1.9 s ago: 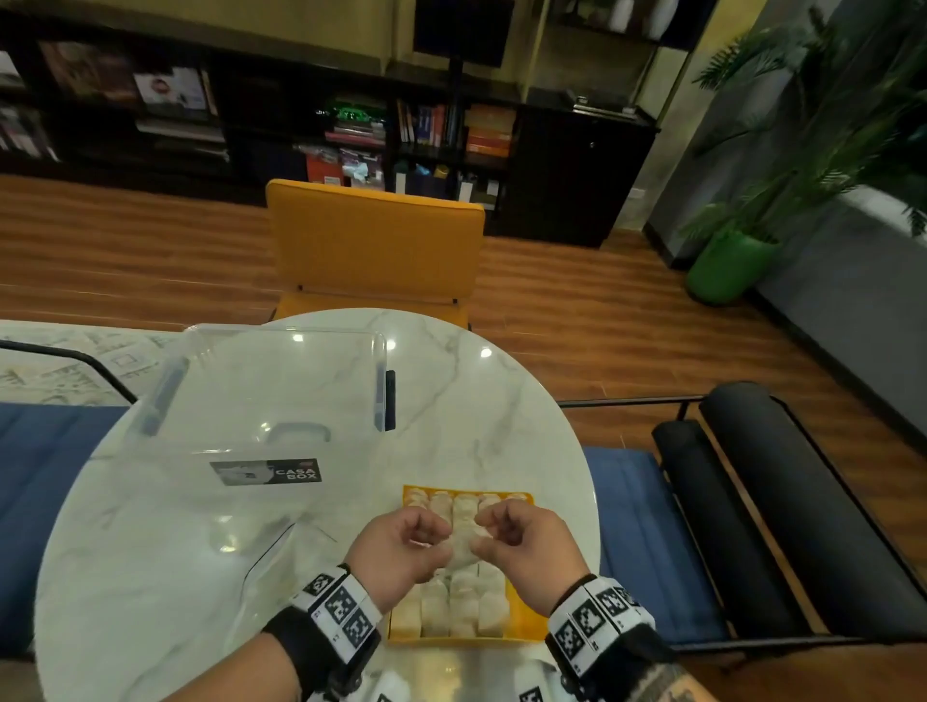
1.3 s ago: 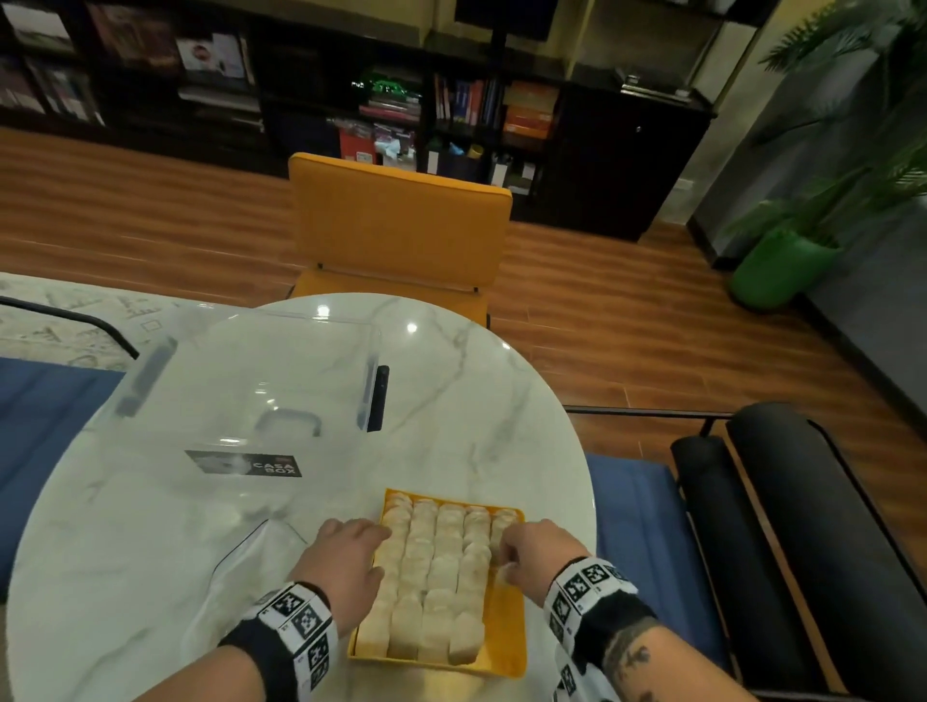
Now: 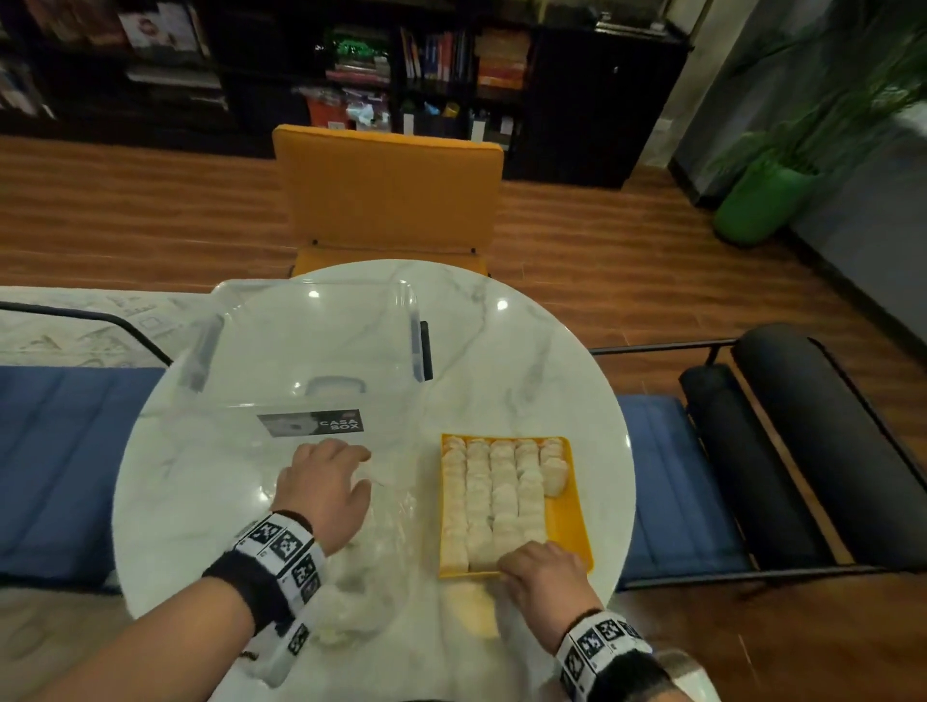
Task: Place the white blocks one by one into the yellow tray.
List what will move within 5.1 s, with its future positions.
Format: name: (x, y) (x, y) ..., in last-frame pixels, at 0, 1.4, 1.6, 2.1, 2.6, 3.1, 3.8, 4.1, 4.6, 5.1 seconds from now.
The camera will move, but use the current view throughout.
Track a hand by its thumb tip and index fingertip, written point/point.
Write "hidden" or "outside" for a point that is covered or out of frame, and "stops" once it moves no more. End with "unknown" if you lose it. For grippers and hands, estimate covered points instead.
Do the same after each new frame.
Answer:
clear plastic zip bag: (355, 557) (420, 528) (365, 531) (327, 540) (330, 534) (329, 513) (317, 538) (332, 528) (331, 536) (331, 536)
handful of white blocks: hidden hidden hidden hidden hidden (252, 510) (306, 533) (325, 541) (295, 486) (442, 478)
left hand: (369, 474)/(369, 444) (377, 525)/(383, 525) (379, 545)/(407, 528) (364, 545)/(345, 533) (340, 546)/(339, 532) (290, 502)/(283, 492) (342, 546)/(326, 537) (336, 538)/(333, 540) (337, 480)/(330, 492) (478, 436)/(492, 464)
right hand: (504, 578)/(495, 568) (440, 499)/(435, 468) (399, 535)/(391, 487) (401, 527)/(368, 499) (378, 505)/(364, 496) (390, 474)/(381, 477) (375, 523)/(360, 507) (383, 488)/(375, 484) (405, 471)/(399, 435) (519, 439)/(524, 451)

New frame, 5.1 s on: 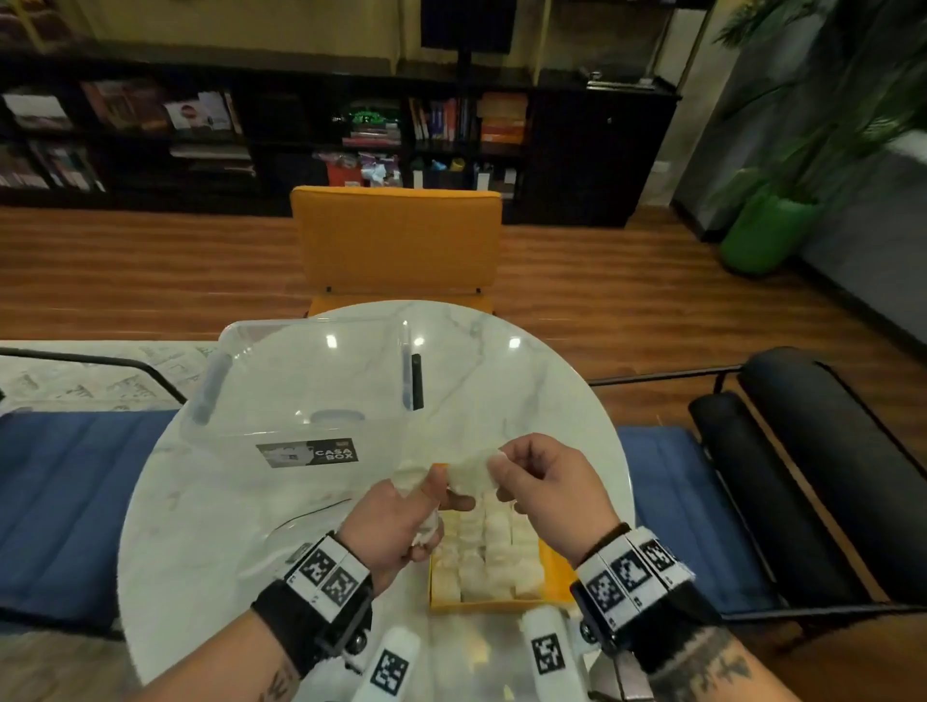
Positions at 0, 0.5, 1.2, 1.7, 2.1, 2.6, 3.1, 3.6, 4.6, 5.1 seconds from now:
handful of white blocks: (417, 495) (438, 512) (431, 532) (431, 529) (458, 512) (465, 515) (423, 523) (423, 532) (414, 499) (451, 511)
white block: (474, 472) (524, 494) (548, 526) (546, 519) hidden hidden hidden hidden hidden hidden
white block: hidden hidden hidden hidden (472, 506) (511, 513) (553, 525) (551, 550) hidden hidden
left hand: (449, 452)/(469, 483) (458, 508)/(451, 501) (442, 529)/(428, 506) (443, 528)/(427, 512) (492, 520)/(480, 521) (508, 510)/(505, 522) (443, 523)/(427, 496) (438, 536)/(430, 499) (439, 487)/(439, 500) (459, 466)/(481, 468)
right hand: (493, 457)/(498, 469) (539, 472)/(529, 474) (552, 507)/(548, 497) (550, 496)/(541, 489) (466, 516)/(473, 505) (514, 493)/(513, 483) (565, 507)/(552, 507) (554, 531)/(548, 529) (516, 514)/(517, 501) (466, 512)/(476, 479)

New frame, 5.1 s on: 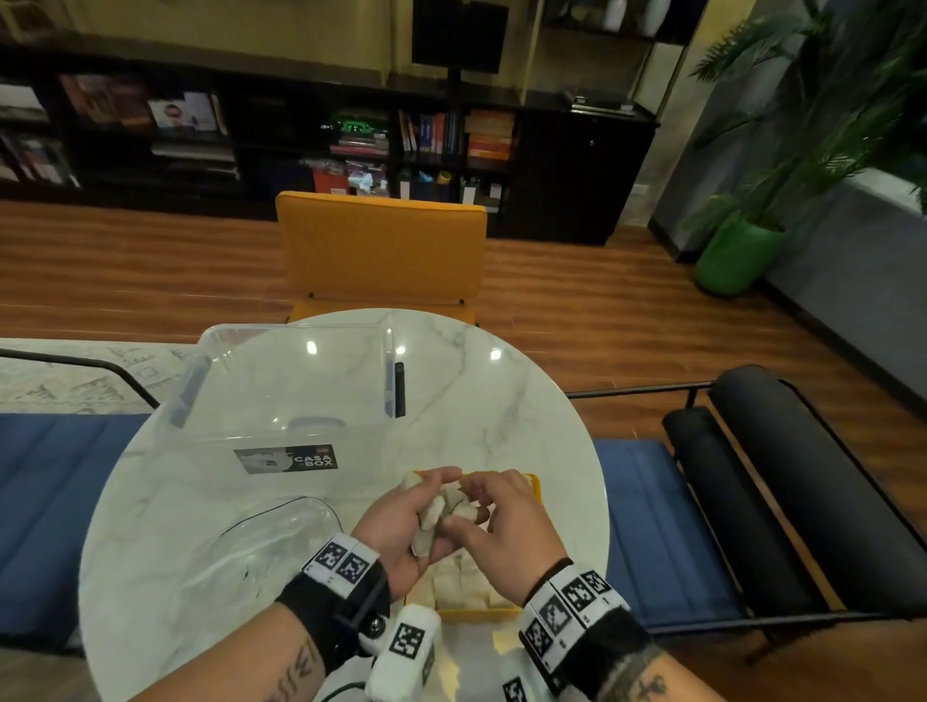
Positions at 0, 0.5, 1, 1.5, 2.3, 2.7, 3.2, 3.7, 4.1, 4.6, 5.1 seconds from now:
handful of white blocks: (430, 518) (419, 522) (458, 535) (452, 525) hidden hidden (456, 514) hidden hidden hidden hidden
white block: (462, 511) (455, 507) (498, 541) (501, 524) (527, 560) (523, 554) hidden hidden hidden hidden hidden
white block: hidden hidden hidden hidden hidden hidden (464, 501) (506, 502) (502, 538) (504, 551) (530, 552)
left hand: (440, 474)/(461, 476) (437, 489)/(448, 480) (498, 554)/(499, 550) (483, 528)/(480, 525) (415, 538)/(397, 505) (422, 537)/(395, 501) (495, 536)/(483, 481) (481, 489)/(480, 500) (502, 525)/(503, 533) (500, 544)/(496, 545) (424, 540)/(412, 512)
right hand: (446, 519)/(456, 486) (470, 500)/(485, 506) (478, 517)/(481, 503) (503, 502)/(506, 504) (532, 548)/(526, 540) (524, 546)/(514, 517) (455, 504)/(466, 509) (501, 503)/(499, 508) (494, 539)/(489, 526) (502, 540)/(500, 523) (545, 539)/(540, 539)

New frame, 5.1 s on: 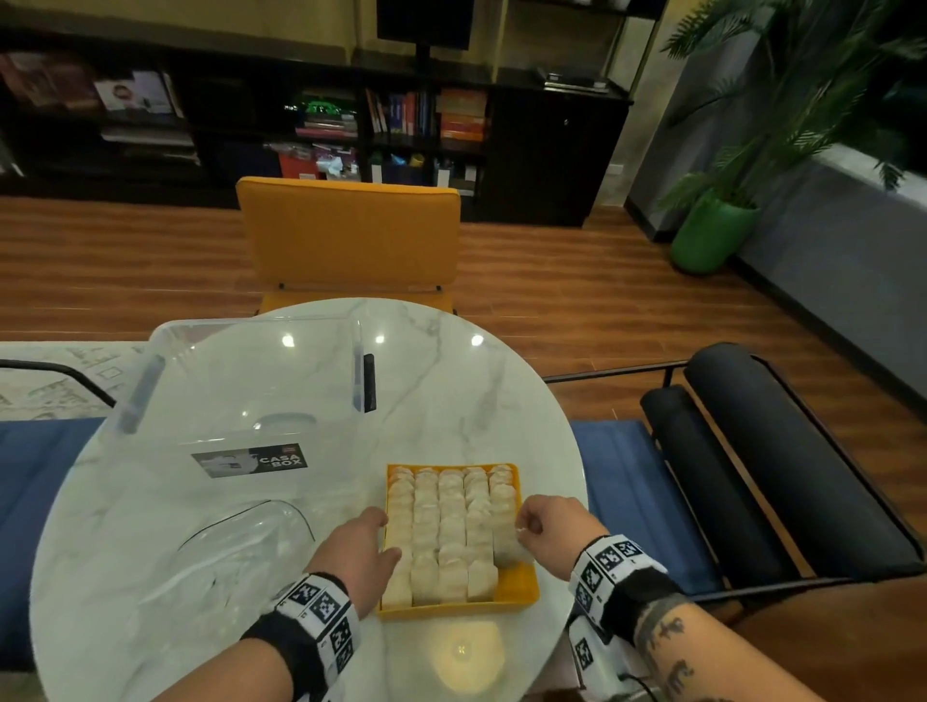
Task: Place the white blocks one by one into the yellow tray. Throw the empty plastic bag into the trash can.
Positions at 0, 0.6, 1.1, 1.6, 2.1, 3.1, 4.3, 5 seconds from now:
white block: (508, 543) (504, 563) (504, 563) hidden hidden hidden hidden hidden
white block: hidden hidden hidden hidden (452, 503) (506, 571) hidden hidden
white block: hidden hidden hidden hidden hidden hidden (430, 522) (467, 534)
left hand: (399, 538)/(387, 509) (388, 546)/(379, 513) (390, 544)/(381, 508) (389, 459)/(418, 488) (451, 511)/(447, 509) (386, 557)/(366, 525) (429, 525)/(438, 478) (467, 529)/(455, 471)
right hand: (523, 529)/(518, 530) (505, 545)/(501, 543) (507, 537)/(502, 532) (406, 531)/(421, 513) (458, 501)/(465, 477) (513, 570)/(504, 566) (428, 526)/(441, 536) (476, 537)/(486, 500)

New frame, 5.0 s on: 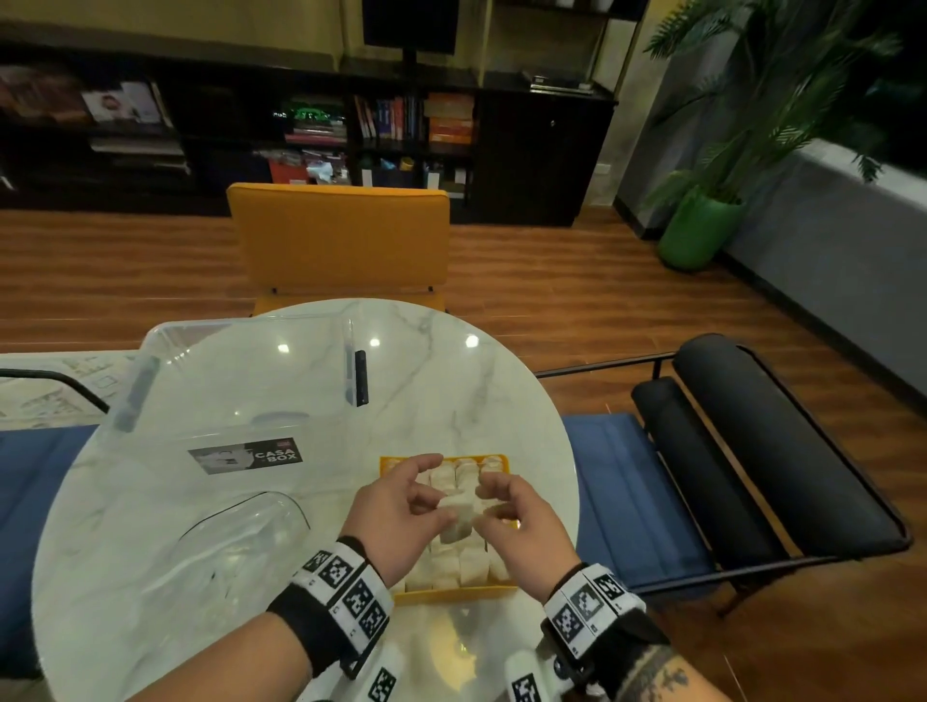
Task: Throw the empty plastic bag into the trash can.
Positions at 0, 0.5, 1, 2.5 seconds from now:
white block: (458, 517) (488, 523) (499, 565) (504, 517)
left hand: (458, 511)/(445, 457) (438, 515)/(438, 478) (388, 560)/(390, 514) (259, 542)/(272, 522)
right hand: (466, 519)/(475, 483) (493, 501)/(489, 503) (501, 551)/(496, 551) (482, 557)/(454, 542)

